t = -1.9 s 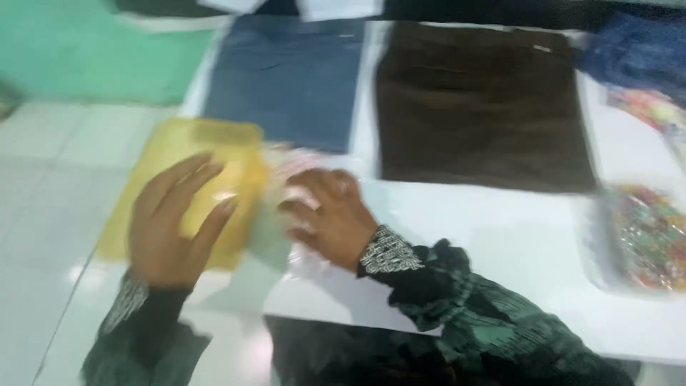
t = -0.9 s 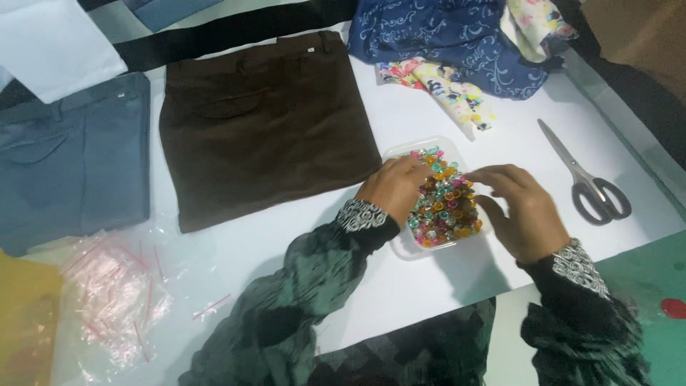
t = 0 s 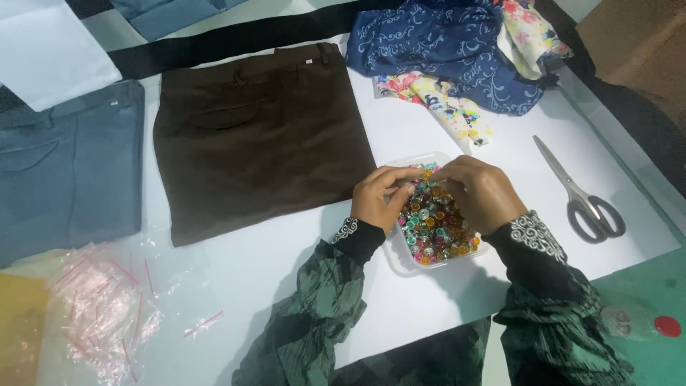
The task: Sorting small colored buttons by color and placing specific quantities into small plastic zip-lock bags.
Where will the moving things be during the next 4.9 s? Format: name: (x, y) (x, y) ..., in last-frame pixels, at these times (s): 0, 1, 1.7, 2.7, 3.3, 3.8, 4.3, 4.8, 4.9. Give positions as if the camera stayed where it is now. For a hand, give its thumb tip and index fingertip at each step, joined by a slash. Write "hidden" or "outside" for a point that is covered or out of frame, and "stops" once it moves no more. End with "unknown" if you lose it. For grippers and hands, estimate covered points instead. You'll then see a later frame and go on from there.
left hand: (411, 186)/(421, 169) (426, 228)/(428, 221) (398, 177)/(399, 158) (420, 222)/(416, 215) (407, 181)/(417, 178) (419, 223)/(420, 212) (420, 223)/(419, 213) (377, 168)/(392, 162) (368, 174)/(380, 163)
right hand: (444, 183)/(433, 175) (435, 185)/(426, 176) (427, 198)/(420, 189) (430, 196)/(423, 185) (449, 174)/(433, 173) (433, 214)/(430, 209) (441, 234)/(437, 222) (463, 175)/(448, 177) (443, 180)/(428, 179)

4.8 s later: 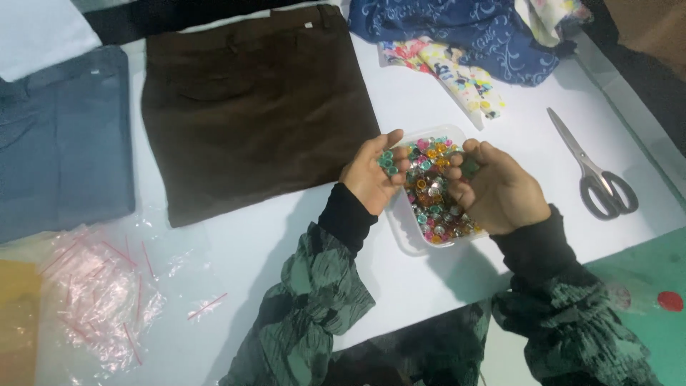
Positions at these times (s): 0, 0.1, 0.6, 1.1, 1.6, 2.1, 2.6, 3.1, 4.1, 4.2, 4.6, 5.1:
bunch of teal buttons: (387, 162) (378, 169) (280, 207) (269, 218) stops
left hand: (386, 138)/(401, 133) (375, 145)/(388, 133) (267, 219)/(281, 198) (269, 235)/(259, 188) (261, 240)/(258, 192) (273, 230)/(266, 189) (268, 234)/(262, 192) (341, 218)/(339, 193) (437, 156)/(437, 149) (431, 153)/(441, 144) (348, 173)/(352, 158) (265, 233)/(270, 222)
right hand: (480, 145)/(463, 147) (459, 149)/(442, 149) (296, 216)/(289, 220) (290, 220)/(273, 200) (295, 212)/(283, 207) (358, 171)/(348, 163) (435, 206)/(422, 191) (431, 205)/(419, 200) (423, 213)/(418, 202) (424, 214)/(419, 202) (423, 209)/(418, 197) (306, 207)/(297, 203)

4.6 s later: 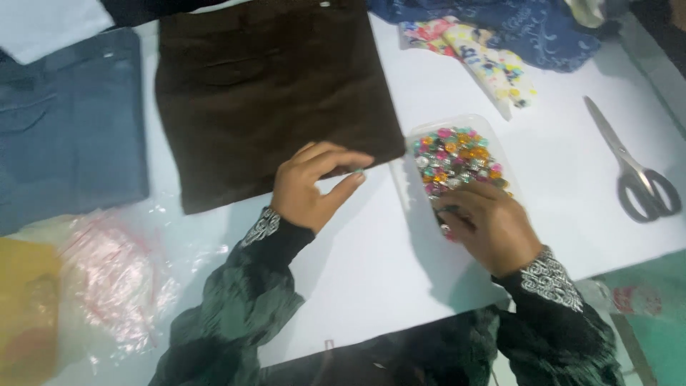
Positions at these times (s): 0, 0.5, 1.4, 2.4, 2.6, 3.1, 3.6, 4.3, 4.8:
left hand: (364, 174)/(369, 159) (276, 231)/(282, 220) (217, 273)/(220, 266) (67, 374)/outside (158, 342)/(75, 322) (177, 287)/(120, 254) (192, 259)/(192, 237) (262, 229)/(260, 204) (251, 222)/(254, 197)
right hand: (442, 211)/(437, 199) (319, 206)/(310, 201) (305, 214)/(290, 208) (311, 213)/(299, 208) (307, 211)/(298, 208) (309, 215)/(302, 209) (307, 216)/(297, 211) (308, 212)/(297, 203) (301, 227)/(289, 220)

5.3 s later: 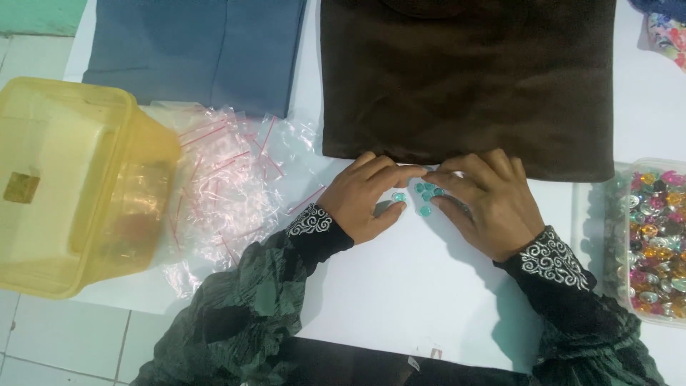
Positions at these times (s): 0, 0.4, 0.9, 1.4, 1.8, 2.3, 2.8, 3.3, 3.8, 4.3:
bunch of teal buttons: (424, 193) (420, 193) (422, 199) (425, 198) (448, 199) stops
left hand: (402, 202)/(422, 174) (401, 200)/(423, 174) (401, 201)/(422, 176) (417, 210)/(439, 181) (425, 218)/(429, 173) (441, 224)/(449, 178) unknown
right hand: (435, 196)/(428, 174) (450, 194)/(443, 180) (434, 197)/(423, 186) (440, 205)/(434, 194) (488, 229)/(488, 167) (474, 217)/(468, 173) (440, 203)/(436, 181) (280, 238)/(275, 194) (222, 270)/(234, 263) (222, 267)/(223, 259)

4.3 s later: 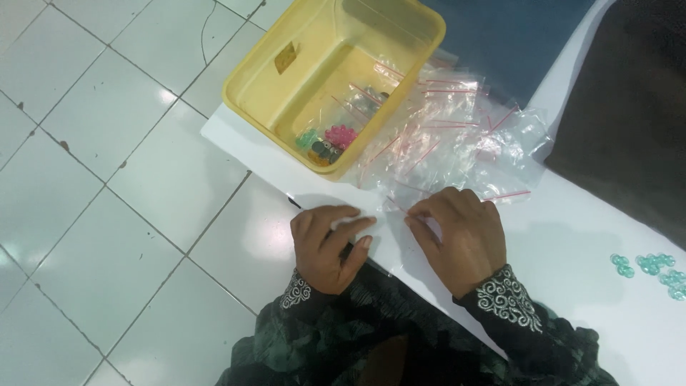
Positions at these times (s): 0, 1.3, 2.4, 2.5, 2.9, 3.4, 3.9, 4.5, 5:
small clear zip-lock bag: (394, 223) (473, 228) (666, 210) (664, 210) (651, 218) (673, 223) (659, 216) (641, 216) (641, 212)
left hand: (367, 236)/(376, 220) (468, 234)/(475, 226) (669, 226)/(643, 209) (665, 224)/(640, 209) (640, 219)/(637, 214) (684, 215)/(670, 216) (642, 215)/(650, 214) (622, 235)/(669, 195) (647, 208)/(663, 189)
right hand: (411, 218)/(415, 212) (481, 241)/(491, 211) outside outside (665, 229)/outside outside (669, 235)/(685, 233) (642, 240)/(664, 228) (649, 239)/(655, 234)

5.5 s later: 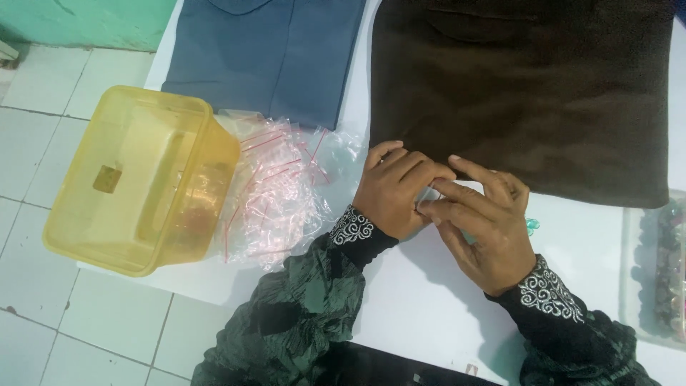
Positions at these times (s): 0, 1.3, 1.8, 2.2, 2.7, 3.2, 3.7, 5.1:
left hand: (440, 186)/(446, 182) (475, 216)/(458, 206) (473, 218)/(460, 210) (466, 216)/(435, 217) (472, 219)/(455, 212) (474, 221)/(457, 214) (470, 222)/(455, 215) (467, 217)/(460, 210)
right hand: (436, 209)/(424, 210) (523, 233)/(521, 199) (534, 224)/(526, 204) (448, 217)/(444, 198) (514, 227)/(504, 213) (501, 213)/(493, 203) (498, 204)/(484, 192) (486, 219)/(483, 211)

